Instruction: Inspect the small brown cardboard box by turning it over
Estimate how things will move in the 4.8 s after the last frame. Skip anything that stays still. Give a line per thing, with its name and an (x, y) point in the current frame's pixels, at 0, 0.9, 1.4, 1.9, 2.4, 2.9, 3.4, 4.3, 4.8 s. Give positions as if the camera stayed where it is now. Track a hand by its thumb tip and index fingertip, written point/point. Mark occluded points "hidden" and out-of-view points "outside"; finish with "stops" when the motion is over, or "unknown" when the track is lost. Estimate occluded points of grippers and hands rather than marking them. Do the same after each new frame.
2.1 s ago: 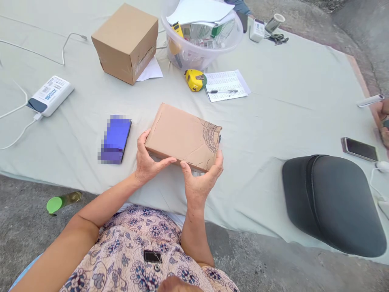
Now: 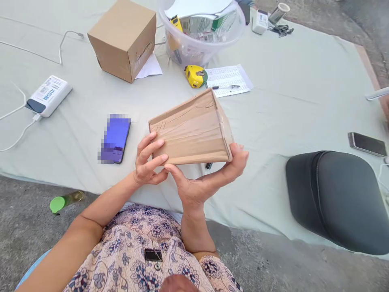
small brown cardboard box with black scribbles: (192, 131) (189, 124) (189, 128) (192, 133) (194, 129) (190, 129) (187, 129) (186, 131) (190, 130)
left hand: (167, 169)/(166, 159) (156, 149)/(152, 135) (150, 142)/(149, 130) (145, 149)/(150, 127) (157, 146)/(153, 125) (168, 149)/(149, 127) (173, 152)/(143, 130) (165, 149)/(147, 129) (177, 159)/(144, 131)
right hand: (167, 162)/(237, 146) (229, 148)/(227, 147) (210, 153)/(219, 146) (216, 166)/(215, 154) (208, 160)/(226, 145) (202, 156)/(217, 151) (185, 154)/(213, 151) (203, 157)/(213, 151) (182, 160)/(217, 154)

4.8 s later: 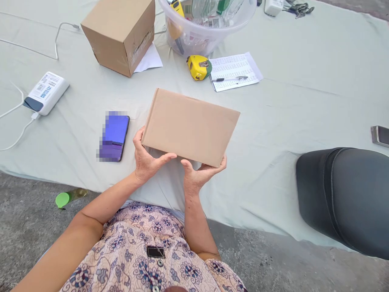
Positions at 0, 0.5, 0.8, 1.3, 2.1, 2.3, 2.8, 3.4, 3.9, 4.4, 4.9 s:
left hand: (177, 158)/(142, 129) (174, 154)/(142, 129) (161, 149)/(143, 128) (147, 139)/(145, 134) (145, 138)/(146, 134) (135, 140)/(144, 134) unknown
right hand: (182, 159)/(219, 152) (189, 155)/(217, 150) (208, 159)/(219, 147) (217, 160)/(217, 154) (211, 164)/(219, 161) (211, 165)/(219, 163) (215, 164)/(217, 159) (214, 160)/(212, 157) (210, 159)/(217, 153) (189, 162)/(217, 150) (203, 163)/(219, 148)

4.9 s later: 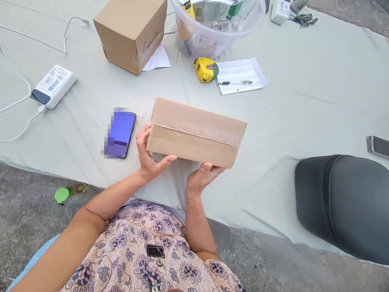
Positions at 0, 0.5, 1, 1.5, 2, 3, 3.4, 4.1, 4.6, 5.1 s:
small brown cardboard box with black scribbles: (196, 132) (191, 130) (195, 131) (193, 129) (189, 130) (189, 124) (187, 124) (182, 127) (179, 128) (183, 130)
left hand: (175, 161)/(149, 130) (149, 145)/(144, 124) (162, 147)/(153, 124) (156, 141)/(150, 127) (159, 140)/(150, 127) (174, 145)/(149, 120) (173, 143)/(147, 122) (169, 146)/(145, 129) (171, 144)/(159, 133) unknown
right hand: (209, 162)/(224, 149) (221, 166)/(217, 152) (221, 160)/(222, 154) (235, 172)/(220, 155) (220, 159)/(214, 154) (183, 145)/(212, 146) (186, 146)/(210, 147) (185, 153)/(210, 151) (188, 156)/(211, 151) (188, 156)/(210, 153)

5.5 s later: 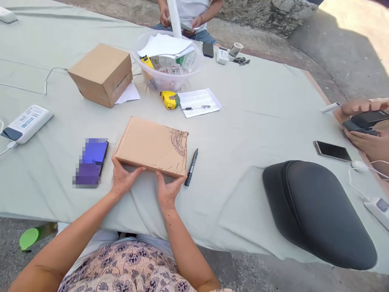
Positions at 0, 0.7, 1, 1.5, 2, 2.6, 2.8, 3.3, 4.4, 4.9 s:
left hand: (145, 166)/(121, 150) (111, 158)/(115, 144) (108, 153)/(120, 145) (108, 153)/(121, 148) (107, 155)/(121, 149) unknown
right hand: (159, 170)/(181, 165) (156, 208)/(157, 196) outside outside outside/(74, 279) outside (88, 269)/(93, 254) (93, 261)/(95, 247) (177, 163)/(196, 138) (184, 150)/(187, 137)

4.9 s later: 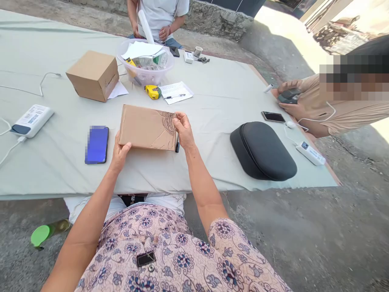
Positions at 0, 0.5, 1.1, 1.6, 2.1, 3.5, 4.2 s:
small brown cardboard box with black scribbles: (148, 128) (146, 137) (145, 141) (149, 141) (150, 142) (149, 137) (147, 141)
left hand: (130, 142)/(126, 130) (129, 154)/(120, 136) (126, 153)/(103, 133) (153, 150)/(143, 137) (147, 155)/(141, 138) (120, 154)/(121, 141) (117, 157)/(122, 146)
right hand: (172, 119)/(173, 114) (176, 119)/(174, 123) (177, 131)/(171, 133) (158, 152)/(168, 150) (169, 156)/(167, 150) (179, 160)/(181, 152) (171, 160)/(171, 153)

